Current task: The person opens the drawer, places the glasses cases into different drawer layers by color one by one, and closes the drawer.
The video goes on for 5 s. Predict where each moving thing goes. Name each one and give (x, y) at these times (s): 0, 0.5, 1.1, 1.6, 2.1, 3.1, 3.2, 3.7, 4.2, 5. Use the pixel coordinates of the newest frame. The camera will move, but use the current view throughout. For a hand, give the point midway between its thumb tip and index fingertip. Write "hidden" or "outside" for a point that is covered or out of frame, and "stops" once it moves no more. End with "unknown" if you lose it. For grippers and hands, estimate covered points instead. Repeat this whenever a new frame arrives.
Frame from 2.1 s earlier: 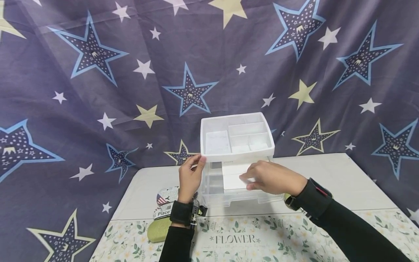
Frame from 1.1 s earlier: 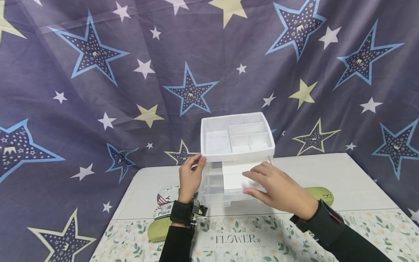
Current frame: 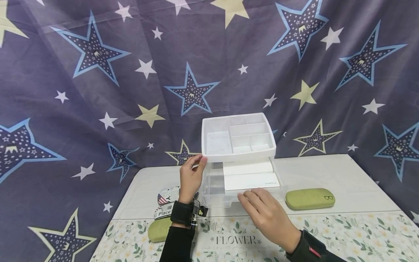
clear plastic drawer: (242, 183) (243, 183) (242, 182) (242, 180) (241, 176) (240, 170) (241, 169) (239, 165) stops
right hand: (235, 196) (236, 195) (236, 192) (235, 188) (235, 181) (232, 173) (232, 172) (231, 167) stops

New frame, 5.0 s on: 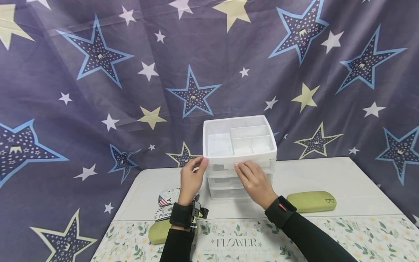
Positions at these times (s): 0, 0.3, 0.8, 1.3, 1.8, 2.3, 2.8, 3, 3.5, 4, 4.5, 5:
clear plastic drawer: (240, 180) (240, 180) (240, 180) (240, 180) (240, 180) (241, 182) (241, 181) (242, 181) (242, 184) (243, 187) (243, 190) (241, 192)
right hand: (230, 167) (230, 167) (230, 167) (234, 175) (230, 178) (228, 177) (229, 176) (229, 176) (229, 177) (229, 178) stops

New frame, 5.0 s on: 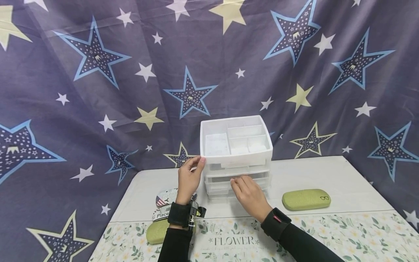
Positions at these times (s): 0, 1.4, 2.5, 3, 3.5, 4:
clear plastic drawer: (237, 183) (239, 190) (240, 194) (241, 196) (241, 198) (241, 200)
right hand: (226, 180) (228, 188) (228, 195) (228, 198) (229, 200) (228, 203)

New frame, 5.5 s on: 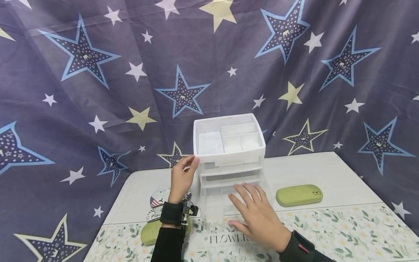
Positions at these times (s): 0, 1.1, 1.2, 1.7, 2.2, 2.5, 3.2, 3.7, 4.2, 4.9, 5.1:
green glasses case: (299, 195) (299, 195) (299, 195) (299, 195) (298, 195) (298, 194) (297, 193) (297, 187) (294, 177) (280, 171) (275, 172)
right hand: (221, 206) (267, 167) (270, 168) (275, 187) (281, 195) (285, 196) (285, 194) (285, 186) (283, 178) (271, 170) (265, 171)

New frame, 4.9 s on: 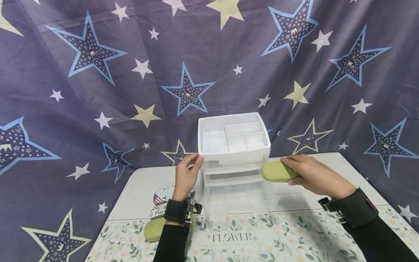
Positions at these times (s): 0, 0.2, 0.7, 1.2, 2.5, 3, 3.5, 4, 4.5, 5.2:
green glasses case: (287, 171) (281, 171) (266, 173) (252, 176) (243, 189) (244, 190) (244, 190) (244, 189) (244, 184) (244, 180)
right hand: (276, 170) (270, 170) (253, 173) (238, 178) (229, 191) (232, 191) (239, 193) (241, 193) (241, 188) (242, 182)

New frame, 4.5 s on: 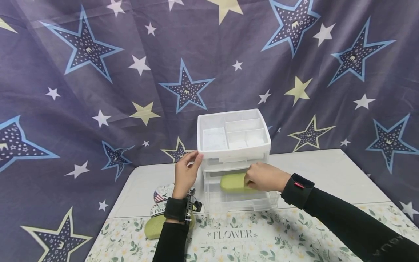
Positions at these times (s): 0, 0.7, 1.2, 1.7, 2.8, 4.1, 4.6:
left hand: (193, 153) (193, 153) (193, 153) (193, 153) (194, 153) (185, 167) (177, 204)
right hand: (241, 186) (242, 180) (240, 181) (238, 172) (262, 153) (257, 155) (257, 155)

